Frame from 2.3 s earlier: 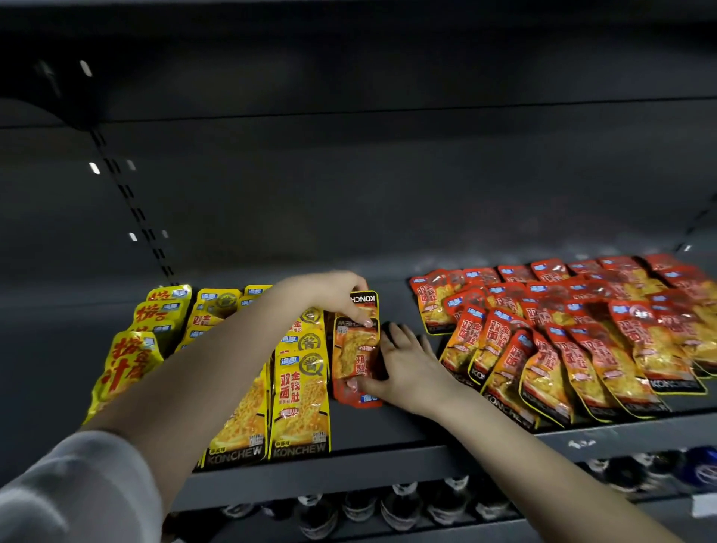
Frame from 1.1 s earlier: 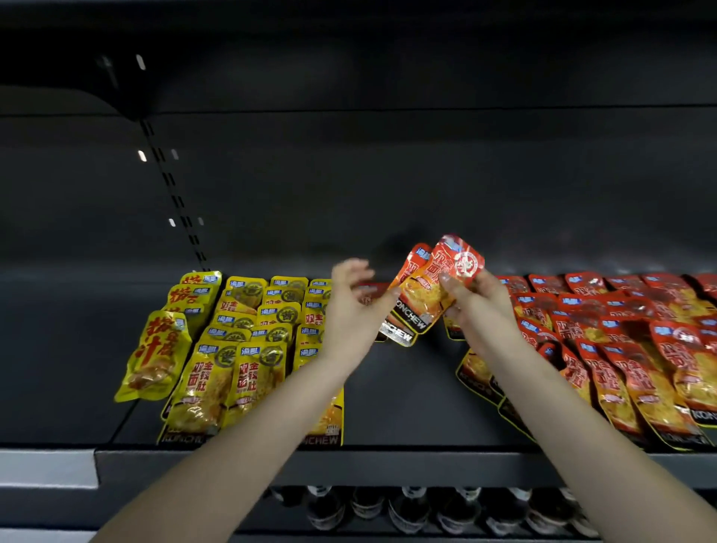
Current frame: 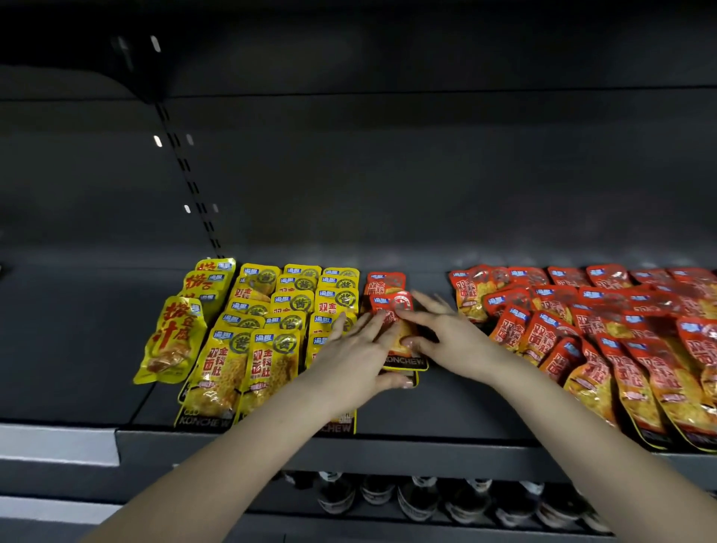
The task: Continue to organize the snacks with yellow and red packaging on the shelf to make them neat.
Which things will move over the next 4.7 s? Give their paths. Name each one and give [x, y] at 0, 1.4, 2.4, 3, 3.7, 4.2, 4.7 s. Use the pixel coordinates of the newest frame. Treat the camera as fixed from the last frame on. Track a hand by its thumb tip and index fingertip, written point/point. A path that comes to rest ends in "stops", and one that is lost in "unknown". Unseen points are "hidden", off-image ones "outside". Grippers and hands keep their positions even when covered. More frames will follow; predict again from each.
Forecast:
red snack packet: [392, 341] [386, 318] [383, 301] [381, 309] [385, 311] [386, 305] hidden
red snack packet: [399, 330] [401, 302] [442, 281] [448, 285] [429, 303] [403, 322] [383, 326]
left hand: [414, 376]/[401, 311] [404, 350]/[388, 288] [393, 331]/[393, 276] [388, 342]/[389, 291] [416, 340]/[400, 292] [388, 358]/[386, 282] [392, 367]/[376, 315]
right hand: [404, 338]/[392, 301] [410, 318]/[412, 278] [443, 298]/[461, 258] [450, 302]/[469, 260] [433, 321]/[447, 279] [409, 340]/[413, 296] [385, 359]/[383, 309]

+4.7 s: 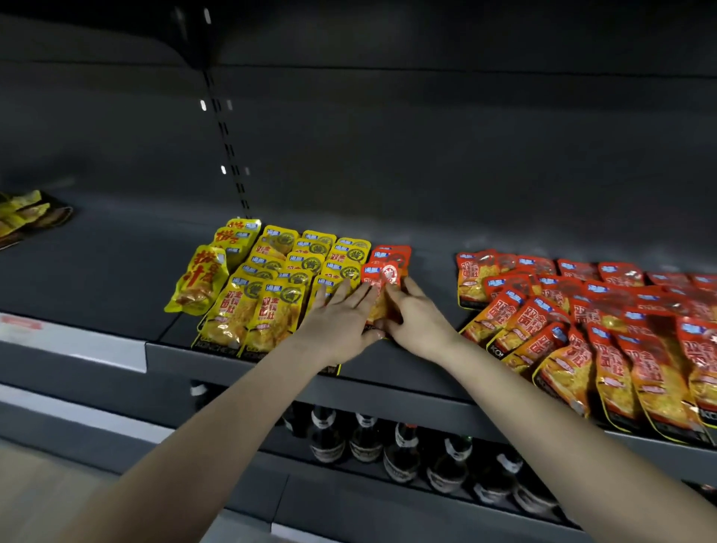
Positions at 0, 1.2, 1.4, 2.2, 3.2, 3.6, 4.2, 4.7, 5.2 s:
red snack packet: [381, 291] [382, 275] stops
red snack packet: [615, 378] hidden hidden [639, 381] [562, 275] [412, 284] [377, 318] stops
left hand: [383, 328]/[376, 281] [518, 343]/[530, 280] [592, 361]/[601, 296] [662, 399]/[625, 312] [550, 286]/[556, 197] [414, 307]/[414, 224] [376, 329]/[382, 270] [377, 326]/[378, 273] [397, 310]/[402, 258]
right hand: [379, 321]/[385, 277] [530, 343]/[542, 301] [592, 357]/[610, 315] [657, 377]/[674, 340] [566, 294]/[603, 234] [414, 302]/[438, 242] [374, 327]/[402, 285] [377, 323]/[401, 283] [397, 312]/[421, 277]

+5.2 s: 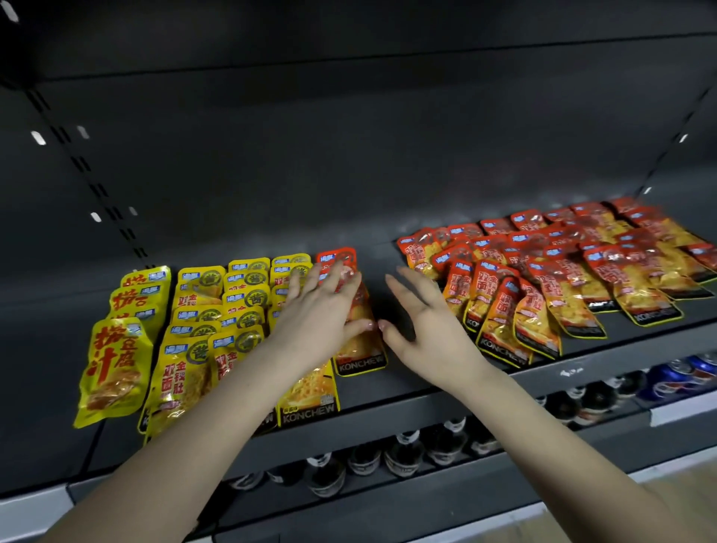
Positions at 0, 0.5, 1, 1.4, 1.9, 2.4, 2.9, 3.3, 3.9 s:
red snack packet: [632, 286] [632, 286] [632, 286] [622, 279] [636, 281] [592, 253] [448, 274] [382, 319] [360, 345]
left hand: [374, 317]/[359, 262] [533, 280]/[518, 235] [629, 295]/[607, 232] [630, 295]/[611, 231] [636, 297]/[630, 227] [579, 267]/[578, 198] [435, 289]/[430, 216] [374, 334]/[377, 260] [356, 361]/[352, 275]
right hand: [379, 320]/[386, 276] [539, 288]/[536, 256] [631, 287]/[644, 245] [622, 293]/[622, 253] [630, 292]/[626, 252] [590, 260]/[584, 223] [446, 281]/[435, 239] [386, 331]/[374, 280] [355, 358]/[353, 307]

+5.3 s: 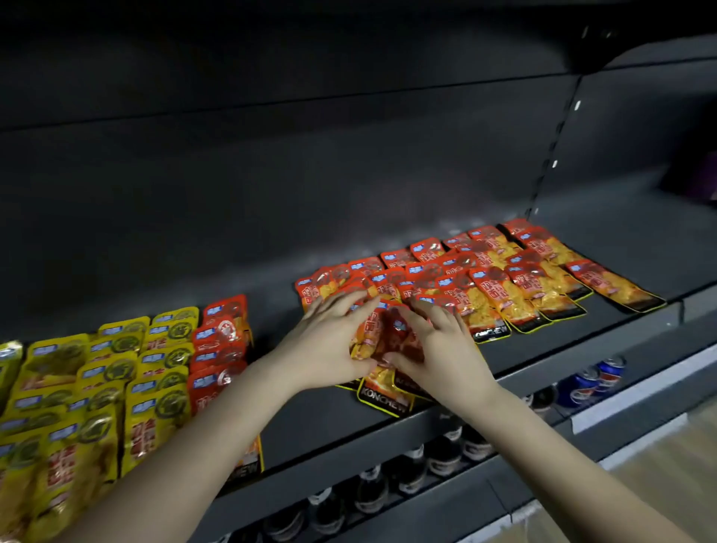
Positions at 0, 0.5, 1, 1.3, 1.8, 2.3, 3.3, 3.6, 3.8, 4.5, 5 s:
red snack packet: hidden [449, 331] [459, 322] [438, 302] [310, 312] [277, 318] [269, 314] [270, 301] stops
red snack packet: [425, 364] [425, 364] [425, 364] [425, 364] [425, 364] [425, 364] [425, 364] [425, 364] [424, 362] [423, 355] [421, 344]
left hand: [379, 358]/[383, 287] [436, 356]/[438, 292] [451, 353]/[457, 284] [427, 331]/[431, 260] [315, 343]/[303, 268] [283, 336]/[262, 273] [272, 319]/[268, 279] [299, 298]/[293, 258] [346, 301]/[345, 261] [426, 363]/[436, 303] [417, 347]/[444, 296]
right hand: [382, 358]/[400, 309] [437, 347]/[451, 296] [447, 342]/[456, 300] [434, 325]/[436, 283] [326, 338]/[306, 294] [287, 336]/[270, 296] [268, 322]/[262, 293] [300, 300]/[299, 269] [351, 302]/[349, 270] [427, 362]/[438, 311] [425, 358]/[441, 301]

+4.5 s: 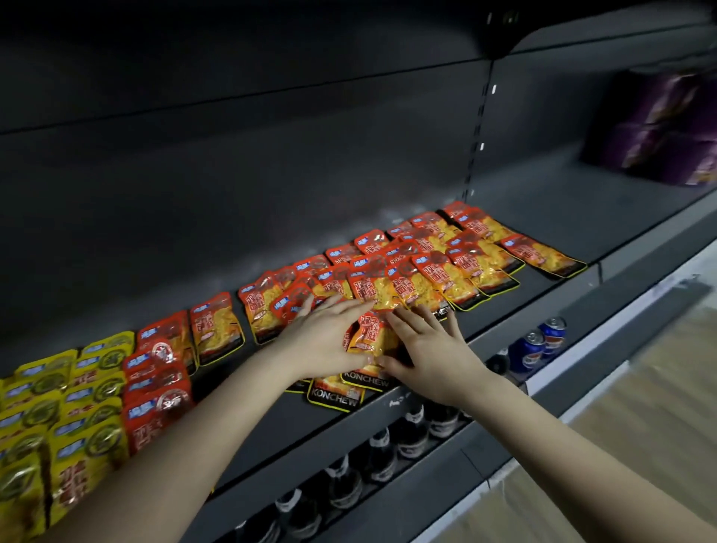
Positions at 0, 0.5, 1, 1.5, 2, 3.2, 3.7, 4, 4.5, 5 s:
red snack packet: [370, 347] [365, 337] [268, 354] [213, 360] [213, 350] [215, 333] stops
red snack packet: [338, 386] [338, 386] [338, 386] [338, 386] [338, 386] [338, 386] [350, 359] [353, 358] [370, 345] [269, 383]
left hand: [375, 354]/[379, 294] [364, 339]/[384, 287] [265, 349]/[264, 295] [225, 373]/[208, 313] [225, 365]/[207, 307] [353, 349]/[348, 287] [358, 353]/[354, 303] [358, 349]/[351, 300] [360, 343]/[349, 284] [269, 366]/[226, 316]
right hand: [375, 353]/[382, 301] [372, 349]/[383, 292] [288, 356]/[277, 296] [241, 360]/[222, 307] [236, 350]/[210, 312] [358, 318]/[353, 289] [358, 359]/[359, 312] [359, 354]/[358, 307] [369, 341]/[364, 304] [273, 382]/[243, 309]

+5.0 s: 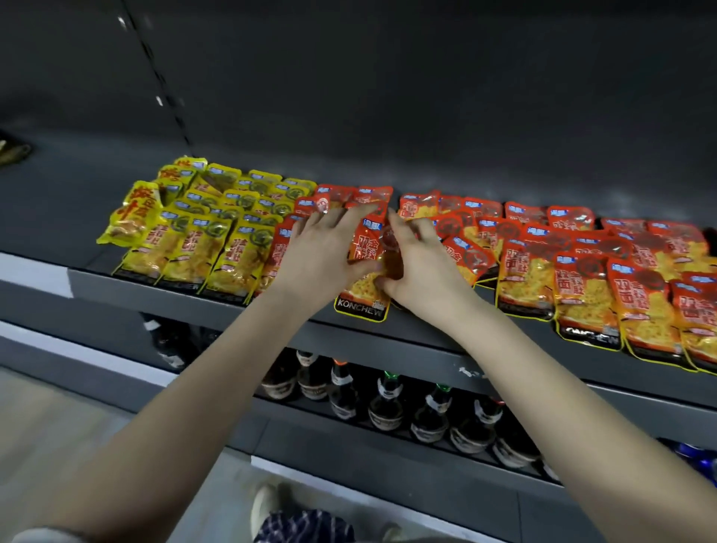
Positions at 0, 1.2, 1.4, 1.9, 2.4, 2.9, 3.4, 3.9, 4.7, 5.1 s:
red snack packet: [369, 269] [345, 238] [345, 238] [345, 238] [345, 238] [345, 238] [345, 238] [345, 238] [345, 238] hidden
red snack packet: [467, 263] [467, 263] [467, 263] [451, 290] [447, 287] [341, 270] [322, 276] [319, 281] [324, 278] [326, 281]
left hand: [380, 260]/[373, 198] [343, 259]/[354, 202] [350, 258]/[361, 187] [455, 319]/[490, 243] [458, 318]/[475, 234] [349, 275]/[364, 208] [328, 277]/[334, 222] [314, 271]/[334, 226] [319, 259]/[333, 224] [355, 250]/[367, 207]
right hand: [375, 275]/[388, 200] [355, 275]/[380, 205] [365, 278]/[386, 205] [475, 310]/[496, 235] [459, 295]/[473, 221] [371, 262]/[359, 202] [349, 263]/[346, 209] [353, 273]/[352, 246] [355, 269]/[352, 243] [383, 269]/[388, 240]

